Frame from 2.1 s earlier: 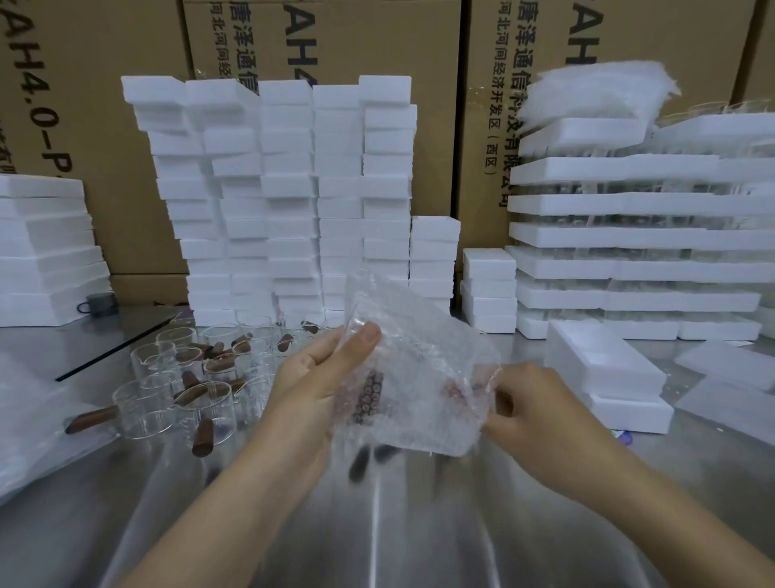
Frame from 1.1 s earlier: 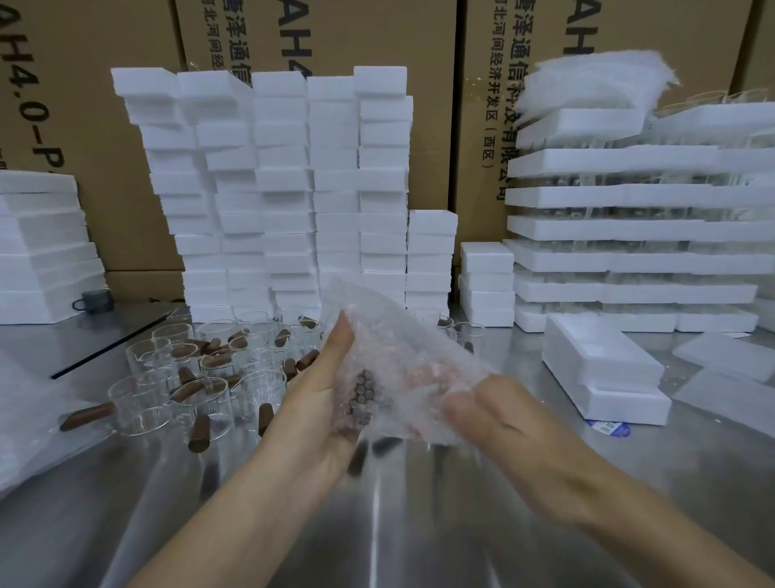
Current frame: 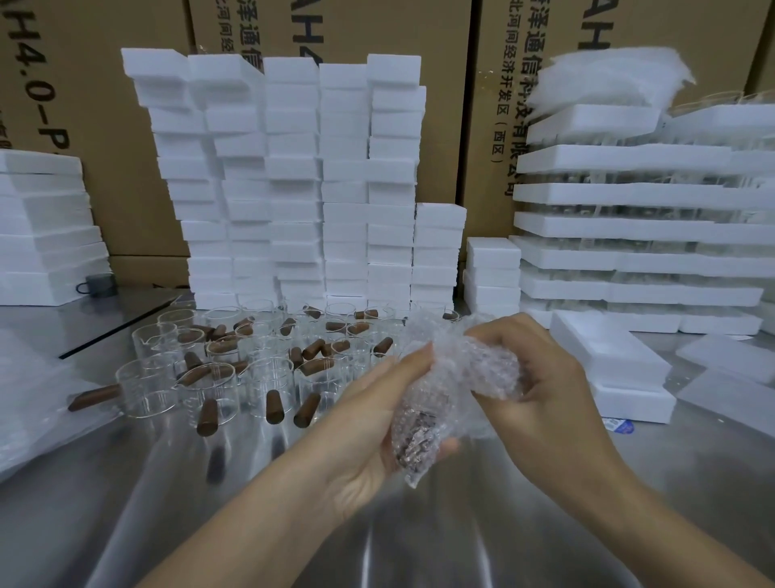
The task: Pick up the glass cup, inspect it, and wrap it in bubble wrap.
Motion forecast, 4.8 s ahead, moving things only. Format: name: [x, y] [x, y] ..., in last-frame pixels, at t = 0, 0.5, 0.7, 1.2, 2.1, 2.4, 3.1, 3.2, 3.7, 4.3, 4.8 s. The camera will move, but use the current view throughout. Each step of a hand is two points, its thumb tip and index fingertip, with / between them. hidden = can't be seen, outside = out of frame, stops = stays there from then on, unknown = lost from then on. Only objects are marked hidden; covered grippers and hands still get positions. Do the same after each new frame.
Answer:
bubble-wrapped glass cup with wooden handle: [438, 390] [430, 396] [434, 392] [434, 400] [424, 411] [415, 405] [426, 413] [428, 413] [449, 405] [403, 351] [317, 316]
white foam box base: [612, 349] [612, 349] [612, 349] [612, 349] [612, 349] [612, 349] [612, 349] [612, 349] [612, 349] [587, 322] [446, 409]
left hand: [441, 362]/[443, 362] [419, 345]/[435, 335] [416, 345]/[441, 338] [438, 348]/[438, 351] [453, 362]/[486, 381] [440, 357]/[469, 375] [455, 367]/[453, 360] [458, 372]/[465, 371] [453, 382]/[460, 371] [424, 344]/[404, 337] [335, 293]/[318, 289]
right hand: [466, 388]/[453, 351] [437, 369]/[455, 356] [436, 377]/[454, 319] [425, 413]/[446, 371] [458, 390]/[449, 374] [449, 401]/[428, 413] [462, 380]/[461, 375] [463, 368]/[458, 332] [469, 366]/[463, 326] [575, 359]/[588, 344] [538, 406]/[516, 401]

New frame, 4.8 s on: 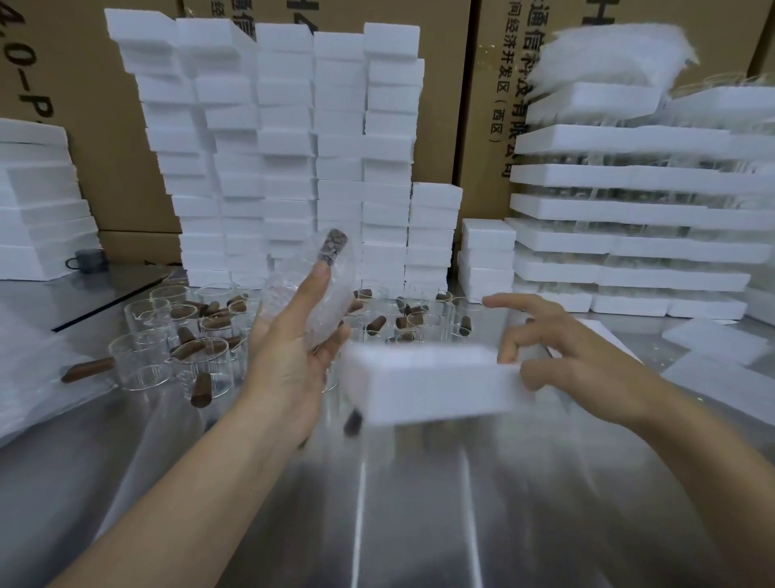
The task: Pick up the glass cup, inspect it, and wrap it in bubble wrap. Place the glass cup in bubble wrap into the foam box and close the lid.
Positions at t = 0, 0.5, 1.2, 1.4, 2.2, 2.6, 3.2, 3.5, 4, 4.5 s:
bubble-wrapped glass cup with wooden handle: [310, 291] [434, 337] [459, 412] [459, 417] [454, 414] [457, 410] [448, 416] [448, 416] [448, 416] hidden
white foam box base: [436, 382] [472, 475] [465, 476] [462, 478] [459, 457] stops
white foam box lid: [605, 338] [605, 338] [605, 338] [605, 338] [605, 338] [605, 338] [583, 346] [579, 254] [474, 365] [480, 415]
left hand: [328, 267]/[311, 264] [463, 372]/[423, 293] [473, 467]/[450, 377] [479, 457]/[451, 388] [468, 439]/[465, 387] [467, 424]/[470, 364] [424, 383]/[406, 375] [420, 347]/[405, 355] [395, 302]/[395, 294] [411, 337]/[417, 358]
right hand: [525, 380]/[504, 376] [481, 432]/[483, 419] [486, 450]/[472, 414] [494, 445]/[494, 426] [484, 424]/[486, 412] [485, 421]/[485, 409] [577, 375]/[577, 350] [612, 291]/[601, 264] [527, 283]/[499, 317] [503, 350]/[491, 374]

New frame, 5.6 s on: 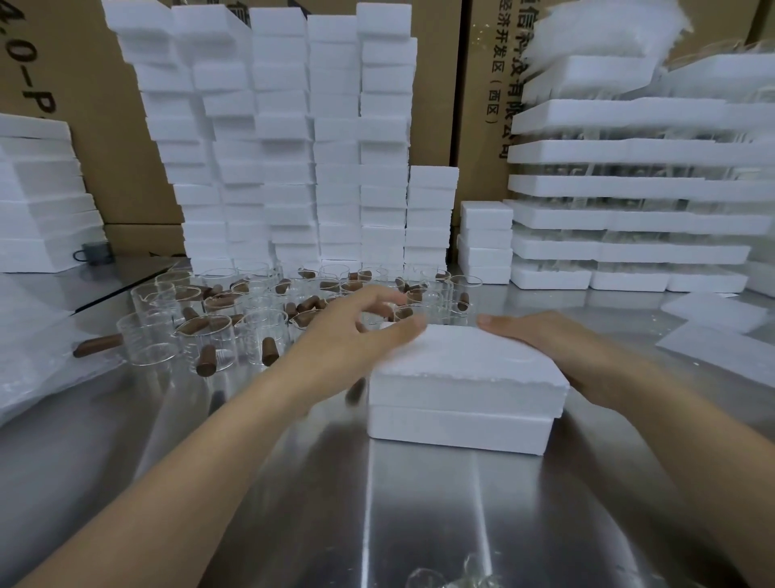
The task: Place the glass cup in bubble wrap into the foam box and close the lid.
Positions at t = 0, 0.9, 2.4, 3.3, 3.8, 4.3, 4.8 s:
white foam box base: [460, 426] [456, 428] [471, 318] [475, 350] [524, 263] hidden hidden
white foam box lid: [469, 370] [464, 371] [454, 265] [476, 272] [551, 204] hidden hidden
left hand: [425, 315]/[419, 298] [423, 416]/[454, 330] [434, 364]/[403, 269] [443, 353]/[415, 266] [462, 345]/[458, 273] unknown
right hand: [476, 319]/[472, 343] [482, 318]/[486, 340] [525, 263]/[493, 266] [543, 296]/[484, 330] [586, 240]/[566, 254] unknown

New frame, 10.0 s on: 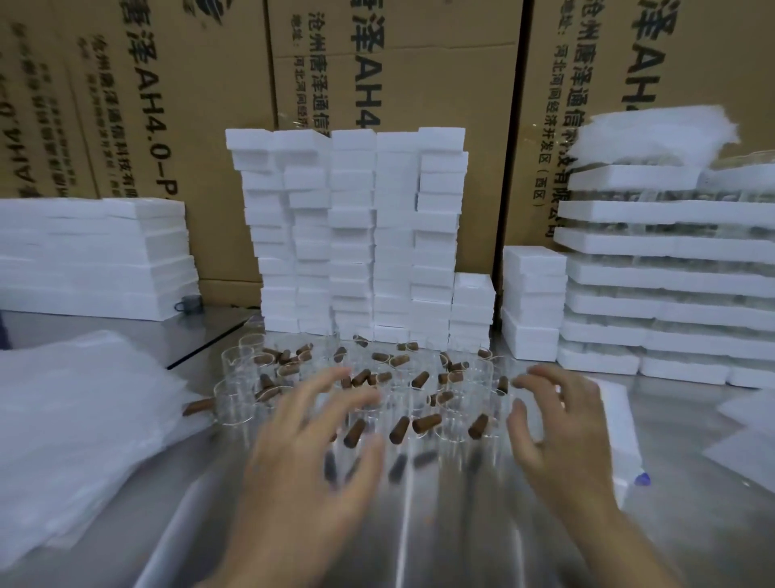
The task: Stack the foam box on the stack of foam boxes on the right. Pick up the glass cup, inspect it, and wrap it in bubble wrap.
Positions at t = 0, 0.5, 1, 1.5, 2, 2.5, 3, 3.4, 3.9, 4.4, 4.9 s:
bubble wrap pouch: hidden [103, 381] [94, 368] [82, 350] [455, 532] [465, 491] [461, 501] [453, 500] [443, 498] [449, 503] [443, 509]

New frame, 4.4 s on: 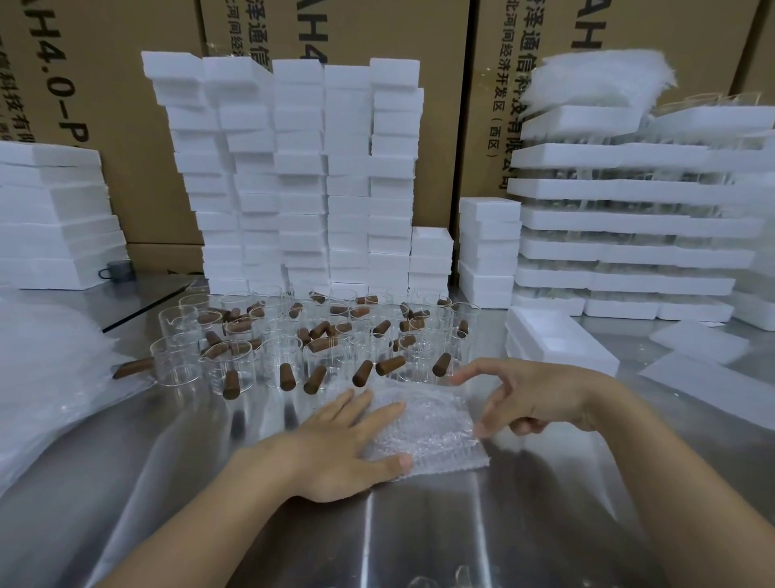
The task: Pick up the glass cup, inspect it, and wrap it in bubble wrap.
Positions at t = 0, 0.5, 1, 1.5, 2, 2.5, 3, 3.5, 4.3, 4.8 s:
bubble wrap pouch: [418, 428] [411, 434] [397, 447] stops
glass cup with wooden handle: [449, 354] [446, 358] [446, 351] [416, 282] [422, 278] [412, 288] stops
left hand: [412, 454]/[406, 400] [419, 457]/[426, 413] [439, 358]/[440, 370] [395, 299]/[418, 323] [416, 305]/[426, 310] [410, 301]/[426, 325] stops
right hand: [478, 434]/[450, 387] [439, 367]/[436, 361] [481, 342]/[486, 347] [464, 303]/[467, 299] [473, 292]/[473, 278] [462, 300]/[462, 287] stops

